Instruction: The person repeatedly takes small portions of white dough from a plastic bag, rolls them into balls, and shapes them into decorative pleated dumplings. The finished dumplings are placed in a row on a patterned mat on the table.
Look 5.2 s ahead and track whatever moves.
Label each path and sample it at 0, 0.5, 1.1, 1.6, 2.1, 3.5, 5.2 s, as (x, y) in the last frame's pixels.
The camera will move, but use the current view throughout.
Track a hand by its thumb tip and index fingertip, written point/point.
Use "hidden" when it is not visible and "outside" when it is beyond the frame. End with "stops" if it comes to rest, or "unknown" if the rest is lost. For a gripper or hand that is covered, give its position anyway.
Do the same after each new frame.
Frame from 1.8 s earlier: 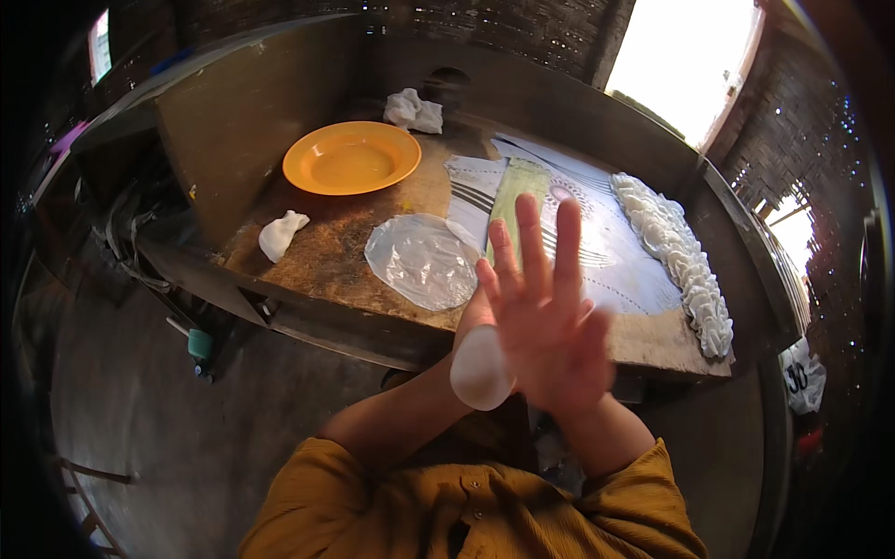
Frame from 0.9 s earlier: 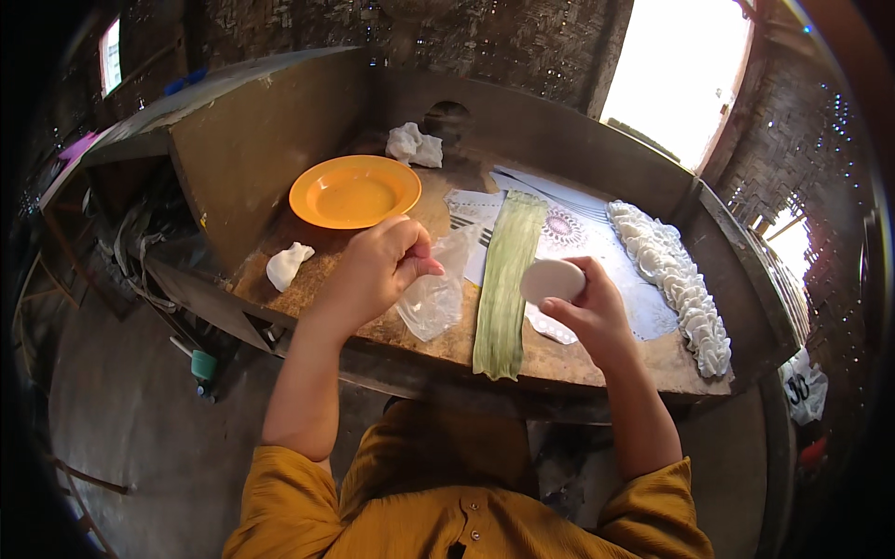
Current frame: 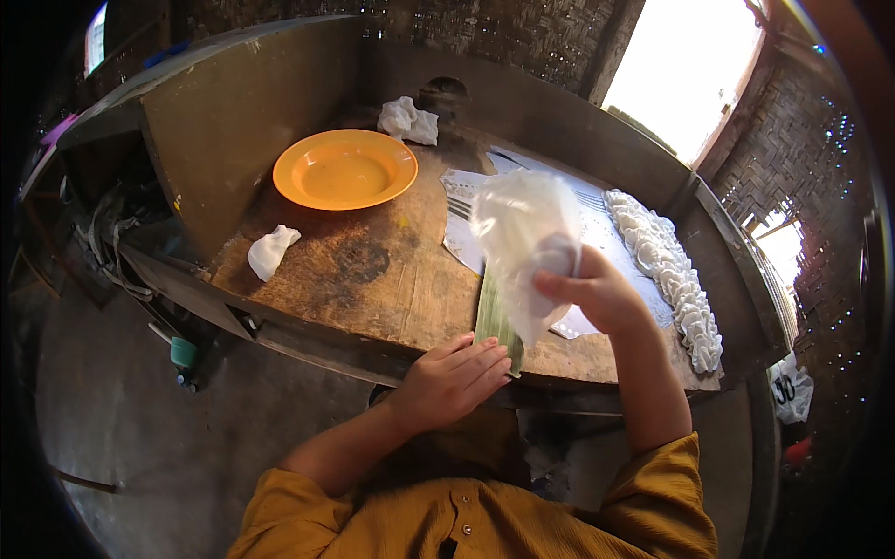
round clear plastic sheet: (526, 249) (467, 287) (478, 252) (477, 192) (470, 270) (556, 264) (560, 245)
white pleated dough piece: (554, 263) (497, 316) (502, 280) hidden hidden (561, 257) (568, 288)
left hand: (503, 387)/(506, 367) (491, 382)/(496, 371) (493, 394)/(498, 380) (493, 393)/(498, 379) (495, 393)/(496, 378) (515, 290)/(462, 229) (528, 302)/(520, 274)
right hand: (538, 280)/(528, 261) (490, 315)/(510, 276) (489, 290)/(523, 243) (489, 210)/(525, 188) (485, 281)/(516, 243) (558, 235)/(589, 214) (558, 368)/(559, 274)

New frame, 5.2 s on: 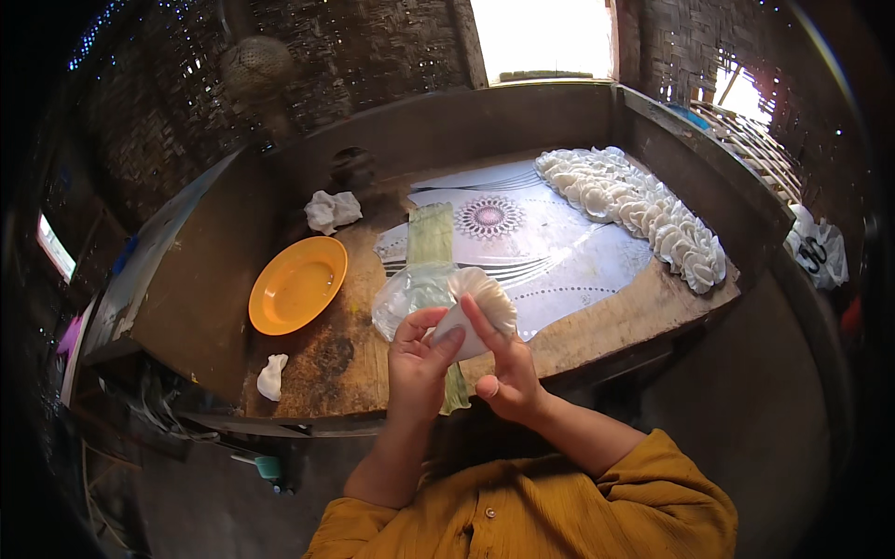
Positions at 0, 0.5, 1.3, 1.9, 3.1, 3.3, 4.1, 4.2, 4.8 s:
white pleated dough piece: (480, 306) (480, 336) (472, 335) (462, 309) (480, 372) (479, 379) (483, 348) (480, 349) (529, 252)
white pleated dough piece: hidden (430, 324) (443, 338) (452, 347) stops
left hand: (453, 333)/(440, 311) (418, 294)/(434, 283) (415, 297)/(463, 308) (380, 303)/(436, 291) (392, 321)/(470, 343) (391, 329)/(473, 356) (464, 366)/(454, 318) (463, 365)/(450, 315) (432, 347)/(414, 301)
right hand: (474, 391)/(466, 298) (573, 332)/(477, 270) (512, 285)/(514, 228) (509, 295)/(497, 290) (502, 375)/(507, 344) (499, 376)/(504, 337) (499, 348)/(491, 314) (496, 345)/(490, 322) (516, 236)/(522, 239)

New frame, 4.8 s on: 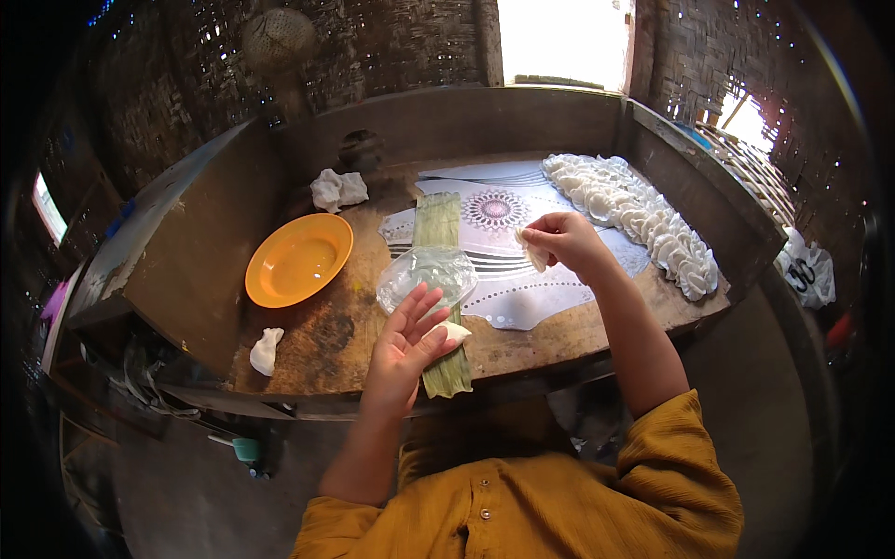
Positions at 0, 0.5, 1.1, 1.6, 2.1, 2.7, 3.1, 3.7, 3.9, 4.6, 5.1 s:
round clear plastic sheet: (427, 279) (427, 279) (432, 279) (436, 284) (425, 318) (427, 323) (421, 269) (440, 213) (422, 212) (404, 307) (404, 307)
white pleated dough piece: (452, 335) (452, 335) (461, 304) (498, 270) (485, 292) (481, 325) (482, 283) (467, 228) (463, 211) (545, 288) (468, 273)
left hand: (439, 333)/(423, 287) (382, 310)/(374, 279) (406, 273)/(390, 269) (390, 257)/(373, 254) (462, 394)/(450, 376) (474, 398)/(463, 381) (477, 402)/(466, 386) (477, 398)/(463, 379) (476, 392)/(458, 374) (416, 275)/(391, 227) (449, 283)/(431, 274)
right hand: (524, 233)/(528, 238) (545, 231)/(558, 221) (458, 301)/(455, 295) (477, 292)/(473, 259) (456, 316)/(458, 304) (453, 339)/(462, 295) (442, 279)/(465, 248) (444, 204)/(470, 185) (432, 192)/(462, 191) (550, 235)/(546, 273) (546, 318)/(527, 253)

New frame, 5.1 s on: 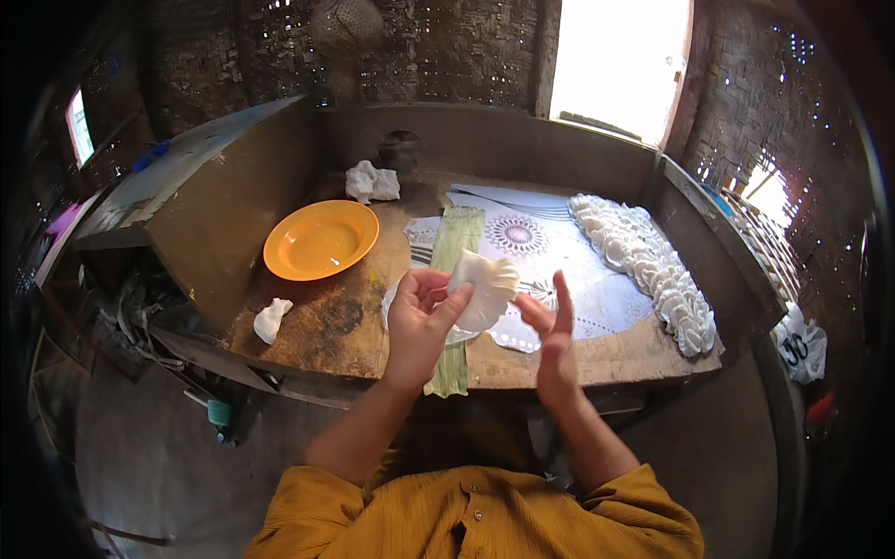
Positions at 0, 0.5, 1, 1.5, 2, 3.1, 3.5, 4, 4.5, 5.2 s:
white pleated dough piece: (482, 288) (494, 297) (522, 287) (481, 352) (484, 366) (486, 326) (473, 328) (468, 337) (439, 352) (371, 347)
small white dough scrap: hidden hidden (449, 305) (411, 319) stops
left hand: (466, 291)/(451, 280) (476, 318)/(454, 306) (450, 318)/(428, 311) (457, 291)/(489, 326) (459, 307)/(486, 339) (477, 336)/(472, 306) (476, 341)/(469, 313) (462, 339)/(463, 313) (435, 349)/(449, 333) (336, 327)/(364, 323)
right hand: (552, 341)/(543, 279) (485, 376)/(490, 291) (529, 353)/(515, 285) (547, 348)/(484, 289) (469, 345)/(487, 283) (509, 322)/(510, 312) (496, 337)/(494, 317) (497, 348)/(492, 309) (452, 339)/(441, 313) (422, 315)/(415, 289)

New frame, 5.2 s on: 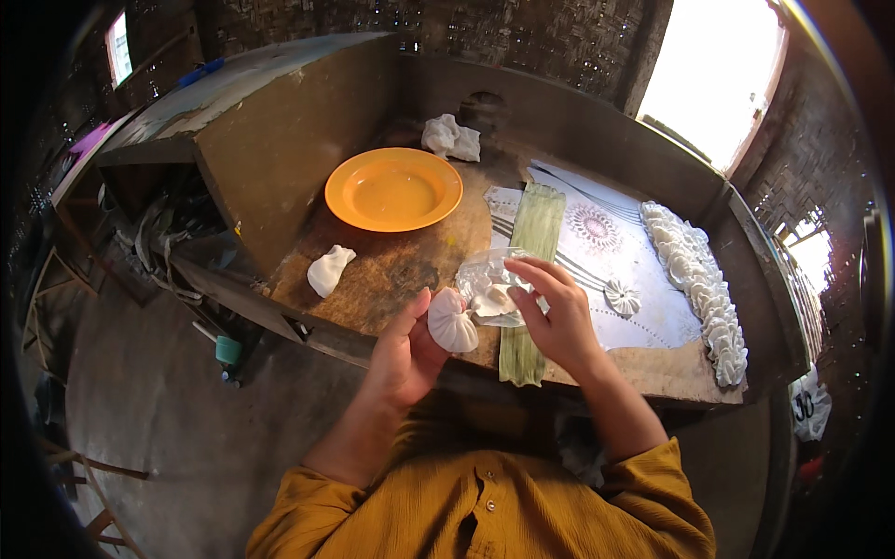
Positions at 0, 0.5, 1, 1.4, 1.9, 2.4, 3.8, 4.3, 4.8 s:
white pleated dough piece: (622, 296) (622, 296) (622, 296) (622, 296) (622, 296) (622, 296) (622, 296) (616, 298) (643, 276)
white pleated dough piece: (452, 320) (501, 315) (511, 340) (517, 352) (515, 348) (514, 337) (625, 285) (619, 295) (642, 272)
left hand: (417, 292)/(446, 292) (492, 325)/(490, 289) (513, 345)/(515, 314) (513, 348)/(494, 300) (517, 342)/(498, 297) (508, 328)/(502, 299) (457, 282)/(474, 264) unknown
right hand: (511, 295)/(506, 265) (524, 321)/(526, 314) (530, 326)/(535, 301) (526, 343)/(526, 303) (526, 339)/(533, 282) (531, 335)/(543, 279) (629, 303)/(617, 277) (636, 313)/(616, 294) (641, 309)/(634, 268)

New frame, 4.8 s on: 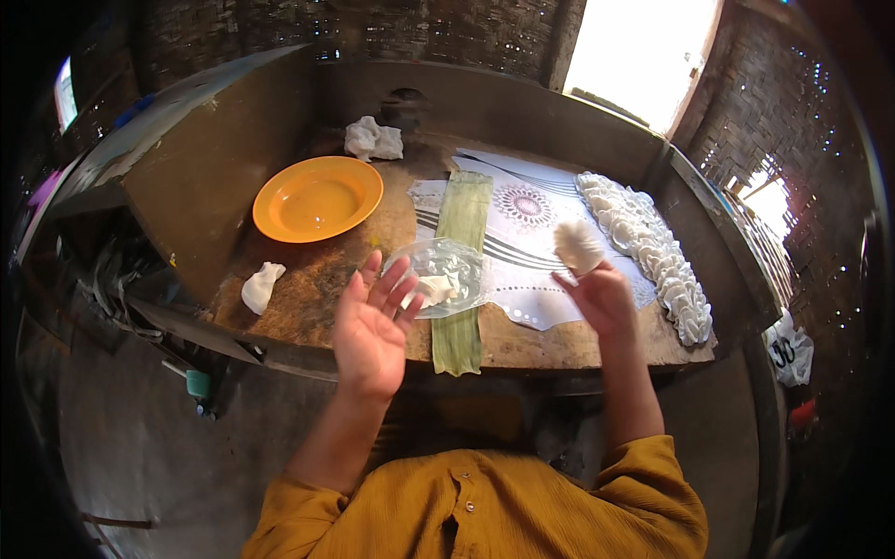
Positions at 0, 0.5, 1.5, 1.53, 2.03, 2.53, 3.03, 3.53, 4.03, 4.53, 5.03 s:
white pleated dough piece: (578, 247) (400, 354) (411, 354) (412, 354) (430, 359) (572, 261) (629, 248) hidden hidden hidden hidden
white pleated dough piece: (578, 243) (408, 345) (417, 345) (418, 345) (427, 351) (554, 258) (624, 248) hidden hidden hidden hidden
left hand: (352, 273)/(377, 254) (354, 248)/(385, 229) (356, 256)/(393, 227) (355, 258)/(391, 227) (320, 280)/(352, 223) (414, 360)/(422, 310) (382, 322)/(381, 282) (402, 321)/(402, 289) (428, 318)/(424, 285) stops
right hand: (582, 280)/(569, 240) (460, 367)/(417, 342) (470, 378)/(425, 353) (471, 377)/(426, 352) (451, 363)/(450, 295) (563, 260)/(570, 216) (624, 245)/(628, 202) (608, 203)/(612, 189) (343, 208)/(343, 187) (309, 204)/(328, 206) (346, 178)/(347, 206)

